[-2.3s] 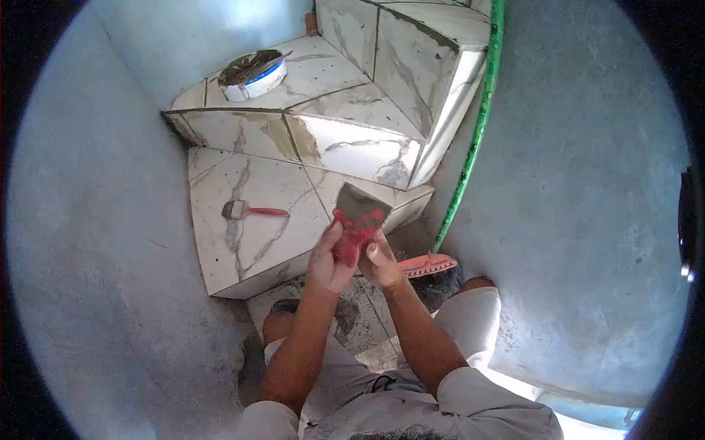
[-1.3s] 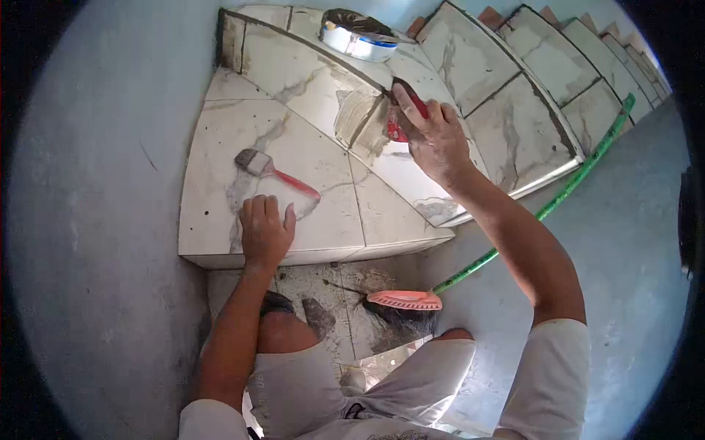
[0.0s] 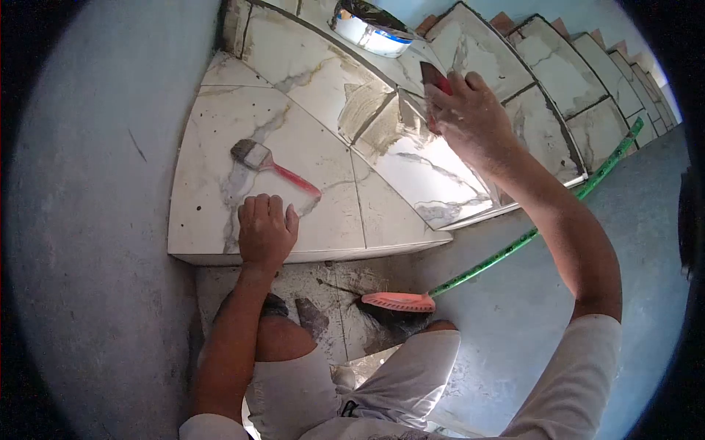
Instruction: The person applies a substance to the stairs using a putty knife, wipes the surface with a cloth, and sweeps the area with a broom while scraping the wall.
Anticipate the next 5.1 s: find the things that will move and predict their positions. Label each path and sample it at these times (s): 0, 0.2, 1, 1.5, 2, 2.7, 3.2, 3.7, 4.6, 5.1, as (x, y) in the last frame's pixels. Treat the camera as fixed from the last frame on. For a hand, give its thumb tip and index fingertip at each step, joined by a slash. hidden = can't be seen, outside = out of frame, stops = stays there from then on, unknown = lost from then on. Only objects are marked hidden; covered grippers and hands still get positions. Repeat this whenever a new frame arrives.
red plastic putty knife: (436, 93) (408, 86) (477, 106) (435, 120) (511, 197) (481, 180) (447, 103) (454, 144) (449, 280) (438, 245)
right hand: (449, 116)/(447, 103) (421, 103)/(416, 94) (498, 126)/(485, 113) (436, 164)/(436, 146) (508, 225)/(512, 203) (500, 184)/(488, 174) (455, 138)/(454, 132) (454, 196)/(458, 178) (436, 294)/(460, 273) (475, 266)/(436, 230)

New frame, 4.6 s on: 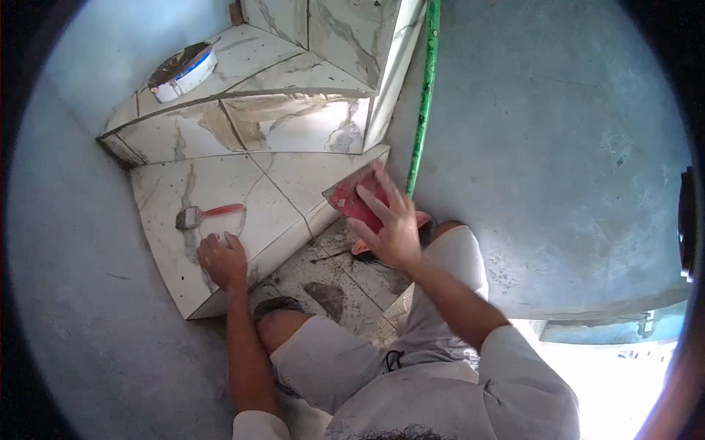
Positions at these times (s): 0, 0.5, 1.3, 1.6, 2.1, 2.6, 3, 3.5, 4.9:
red plastic putty knife: (359, 198) (303, 183) (322, 181) (298, 198) (312, 69) (286, 54) (293, 57) (302, 52) (298, 49)
paintbrush with red handle: (207, 213) (207, 213) (207, 213) (207, 213) (207, 213) (170, 185) (148, 166) (247, 152) (250, 176)
left hand: (225, 232)/(216, 236) (223, 233)/(216, 238) (223, 233)/(217, 238) (222, 233)/(216, 238) (220, 230)/(211, 216) (184, 185)/(181, 182) (147, 160)/(148, 161) (245, 154)/(246, 153) (253, 177)/(253, 178)
right hand: (357, 218)/(364, 184) (348, 174)/(299, 172) (356, 167)/(319, 176) (324, 177)/(297, 192) (314, 86)/(310, 62) (283, 71)/(282, 36) (291, 67)/(291, 37) (299, 61)/(301, 30) (290, 64)/(300, 29)

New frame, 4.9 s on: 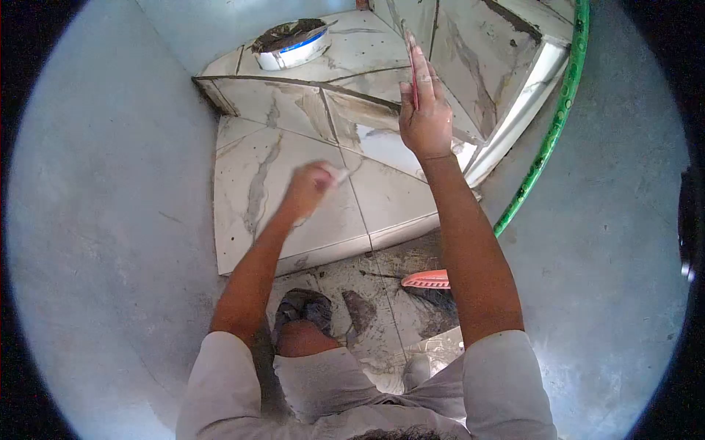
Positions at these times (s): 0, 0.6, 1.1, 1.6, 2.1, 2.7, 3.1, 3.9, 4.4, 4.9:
paintbrush with red handle: (331, 176) (311, 147) (328, 154) (315, 171) (363, 269) (363, 267) (352, 235) (220, 154) (218, 190) (219, 238)
left hand: (332, 179)/(332, 180) (322, 143)/(317, 145) (330, 148)/(325, 151) (321, 169)/(314, 170) (371, 265)/(365, 258) (350, 264)/(355, 261) (349, 254)/(349, 251) (218, 154)/(221, 154) (203, 203)/(207, 201) (215, 278)/(216, 277)

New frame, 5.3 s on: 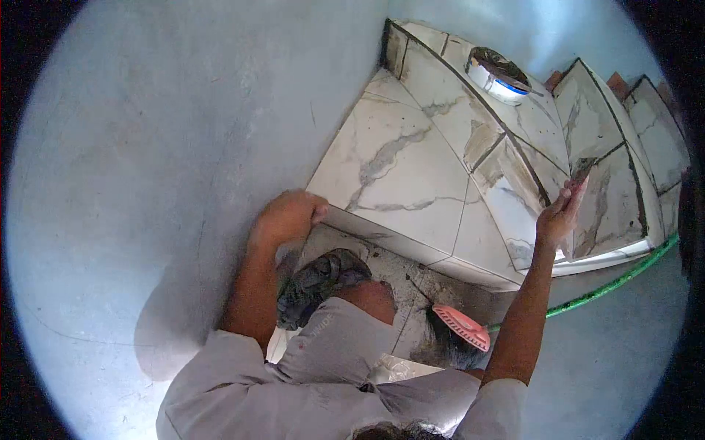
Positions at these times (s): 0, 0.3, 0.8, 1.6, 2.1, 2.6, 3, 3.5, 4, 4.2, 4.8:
red plastic putty knife: (577, 180) (578, 178) (579, 185) (581, 202) (578, 183) (481, 174) (459, 167) (459, 161) (457, 162) (450, 153) (451, 144)
paintbrush with red handle: (319, 209) (372, 100) (367, 154) (394, 177) (450, 257) (357, 137) (353, 147) stops
left hand: (311, 213)/(313, 213) (370, 98)/(373, 99) (379, 148)/(377, 151) (397, 173)/(403, 170) (448, 253)/(455, 254) (366, 141)/(368, 123) (393, 184)/(392, 160) stops
right hand: (568, 186)/(585, 174) (569, 187)/(587, 175) (577, 193)/(578, 193) (579, 210)/(591, 222) (577, 189)/(578, 186) (457, 185)/(478, 163) (437, 165)/(458, 154) (438, 155)/(454, 156) (438, 154)/(455, 153) (436, 144)/(449, 146) (433, 134)/(451, 137)

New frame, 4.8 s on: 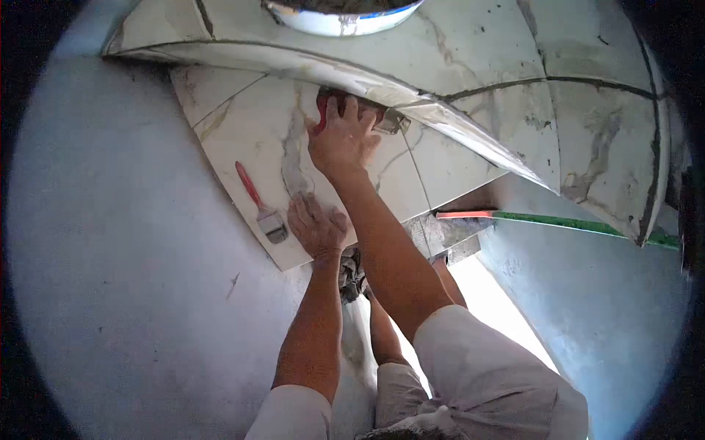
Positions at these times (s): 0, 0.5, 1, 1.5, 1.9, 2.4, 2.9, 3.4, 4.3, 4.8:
red plastic putty knife: (346, 112) (331, 109) (314, 104) (292, 125) (270, 113) (330, 128) (408, 157) (293, 108) (345, 128) (357, 125)
right hand: (314, 125)/(336, 97) (292, 121)/(315, 92) (273, 122)/(302, 87) (260, 151)/(280, 116) (271, 127)/(259, 112) (341, 139)/(324, 125) (420, 171)/(406, 154) (285, 126)/(284, 109) (344, 142)/(338, 116) (354, 147)/(350, 113)

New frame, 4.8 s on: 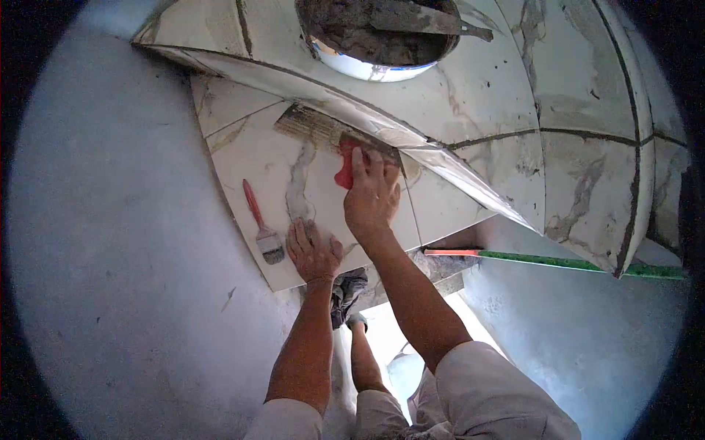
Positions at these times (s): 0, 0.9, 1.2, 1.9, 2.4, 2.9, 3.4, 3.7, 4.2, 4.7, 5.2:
red plastic putty knife: (365, 161) (389, 177) (395, 166) (413, 206) (404, 198) (435, 261) (438, 244) (412, 171) (426, 257) (433, 249) (457, 223)
right hand: (359, 181)/(360, 149) (394, 192)/(386, 167) (400, 181)/(394, 158) (433, 213)/(409, 212) (418, 212)/(399, 193) (443, 265)/(422, 261) (442, 253)/(424, 239) (413, 184)/(395, 170) (434, 263)/(412, 252) (438, 254)/(422, 235) (458, 240)/(455, 214)

